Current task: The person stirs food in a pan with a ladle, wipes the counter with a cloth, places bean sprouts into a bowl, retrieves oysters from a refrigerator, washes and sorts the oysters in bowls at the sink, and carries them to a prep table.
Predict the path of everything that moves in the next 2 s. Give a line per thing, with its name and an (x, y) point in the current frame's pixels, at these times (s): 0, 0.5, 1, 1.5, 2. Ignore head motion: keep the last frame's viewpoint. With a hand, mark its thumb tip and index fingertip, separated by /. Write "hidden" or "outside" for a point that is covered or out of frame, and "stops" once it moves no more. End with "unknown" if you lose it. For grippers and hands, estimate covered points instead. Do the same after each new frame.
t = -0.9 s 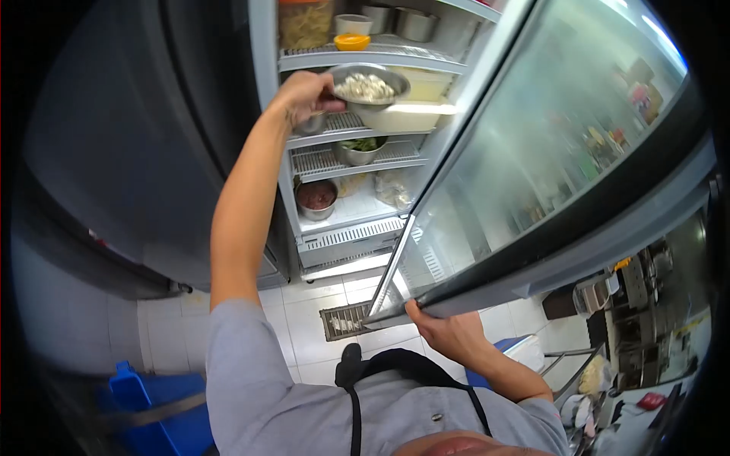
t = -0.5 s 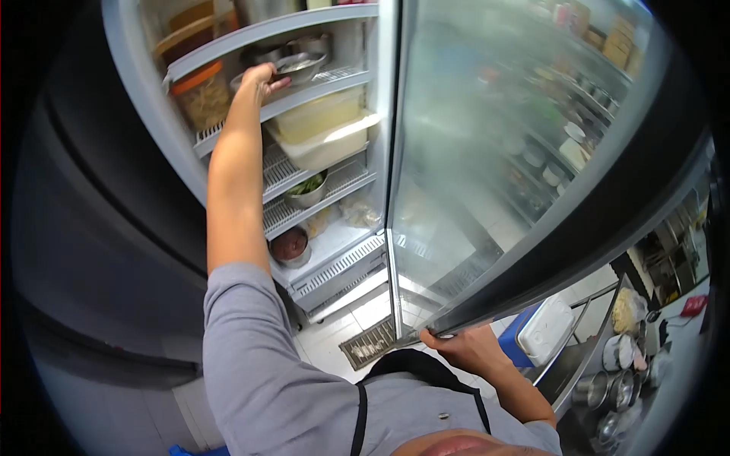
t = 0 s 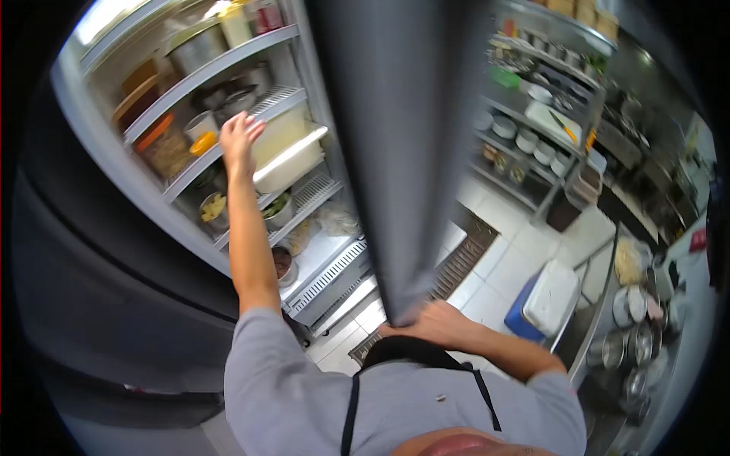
glass refrigerator door: (399, 148) (306, 229) (306, 229) (306, 229) hidden
large steel bowl of oysters: hidden (649, 341) (648, 336) (624, 207) (544, 107)
left hand: (242, 118)/(245, 115) (418, 290)/(415, 284) (421, 250)/(415, 247) (557, 186)/(557, 188) (524, 118)/(524, 116)
right hand: (413, 328)/(379, 329) (552, 307)/(552, 300) (636, 358)/(636, 361) (628, 243)/(631, 241) (570, 109)/(567, 107)

